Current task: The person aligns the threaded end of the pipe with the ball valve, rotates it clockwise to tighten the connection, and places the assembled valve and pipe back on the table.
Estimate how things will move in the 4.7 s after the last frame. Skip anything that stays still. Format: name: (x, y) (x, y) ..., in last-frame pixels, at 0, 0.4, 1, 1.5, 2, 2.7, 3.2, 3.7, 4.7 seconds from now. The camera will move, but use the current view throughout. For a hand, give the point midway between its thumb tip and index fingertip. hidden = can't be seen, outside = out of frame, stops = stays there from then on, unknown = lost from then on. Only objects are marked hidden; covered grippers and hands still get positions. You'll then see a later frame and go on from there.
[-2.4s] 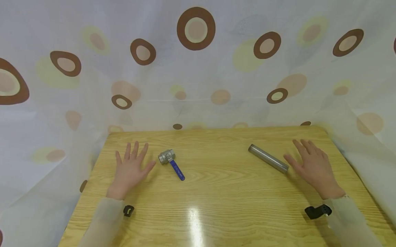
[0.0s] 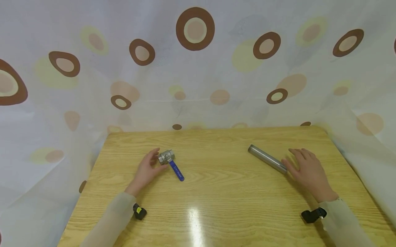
metal ball valve with blue handle: (168, 159) (168, 159) (168, 159) (168, 158) (167, 159) (165, 158) (165, 158) (167, 159) (181, 163)
left hand: (169, 156) (171, 155) (173, 156) (173, 156) (172, 156) (169, 156) (169, 155) (172, 156) (186, 160)

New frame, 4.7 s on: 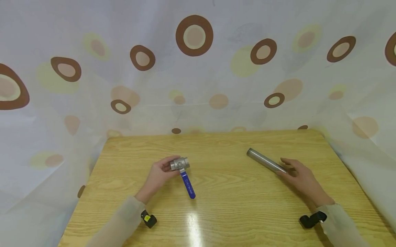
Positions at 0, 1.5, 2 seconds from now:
metal ball valve with blue handle: (181, 167) (191, 171) (190, 171)
left hand: (185, 163) (195, 167) (194, 167)

